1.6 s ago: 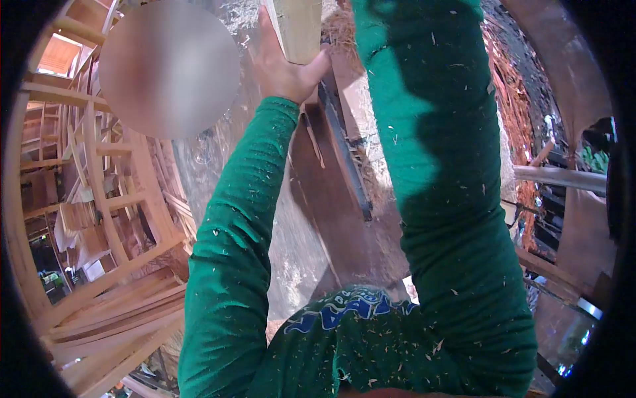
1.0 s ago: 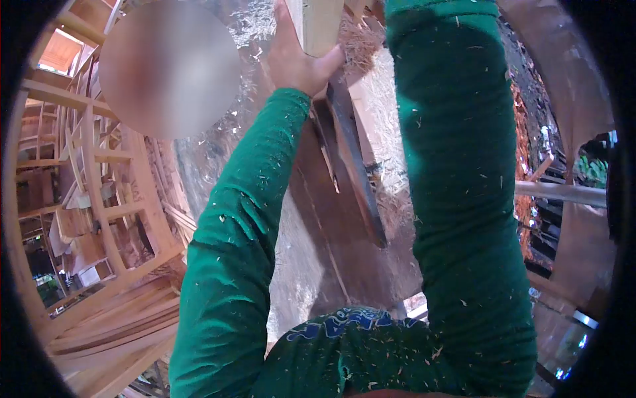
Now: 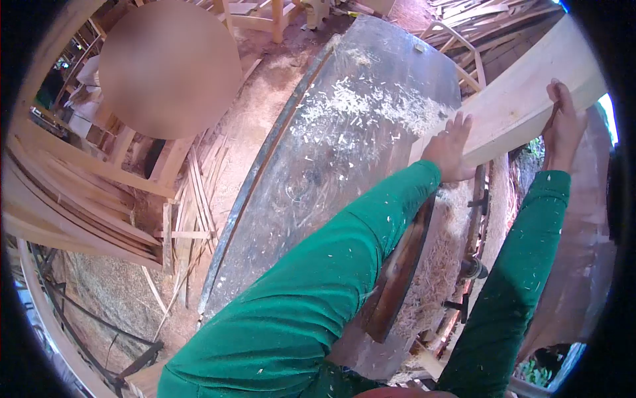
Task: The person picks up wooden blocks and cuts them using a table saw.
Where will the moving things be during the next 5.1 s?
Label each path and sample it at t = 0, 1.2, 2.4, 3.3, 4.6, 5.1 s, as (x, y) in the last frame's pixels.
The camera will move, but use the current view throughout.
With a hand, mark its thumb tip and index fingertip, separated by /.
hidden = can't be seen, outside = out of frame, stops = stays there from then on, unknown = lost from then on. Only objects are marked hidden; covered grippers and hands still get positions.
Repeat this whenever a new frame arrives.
pale wooden block: (512, 104) outside outside outside hidden hidden
pale wooden block: hidden hidden hidden hidden (296, 381) (278, 394)
left hand: (470, 173)/(465, 114) (306, 345)/(309, 312) outside outside (202, 391)/(200, 386) outside/(239, 390)

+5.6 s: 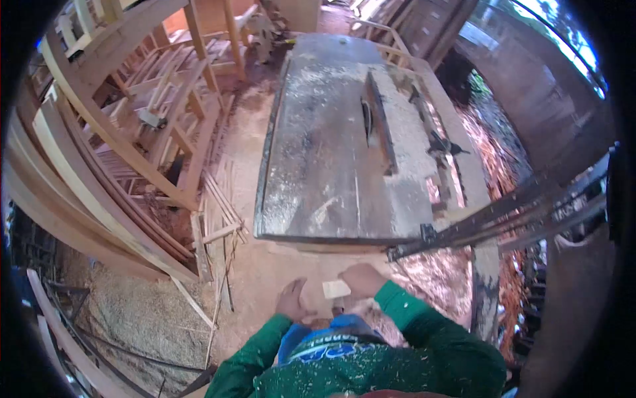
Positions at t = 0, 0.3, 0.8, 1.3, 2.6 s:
pale wooden block: (336, 291) (312, 269) (290, 280) (221, 239) (433, 122)
left hand: (316, 311)/(304, 282) (318, 290)/(310, 265) (283, 296)/(267, 277) (138, 266)/(141, 227) (393, 226)/(375, 180)
right hand: (348, 292)/(345, 281) (318, 295)/(315, 254) (394, 329)/(397, 321) (308, 253)/(310, 236) (462, 117)/(466, 116)

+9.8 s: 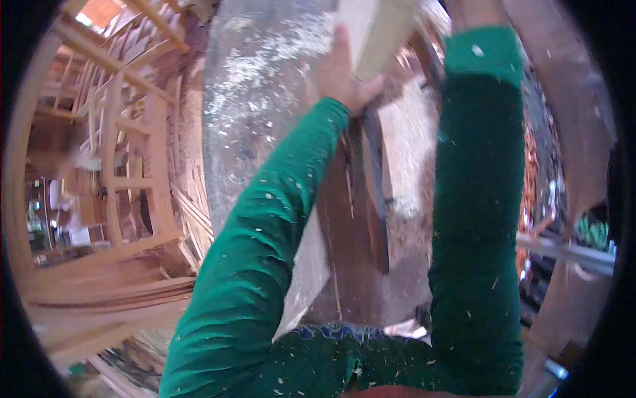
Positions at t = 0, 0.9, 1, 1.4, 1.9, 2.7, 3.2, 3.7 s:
pale wooden block: (383, 30) outside outside hidden outside outside hidden hidden
left hand: (381, 79)/(336, 26) (316, 67)/(293, 35) (300, 108)/(272, 66) (303, 344)/(262, 321) (235, 299)/(253, 298) outside unknown

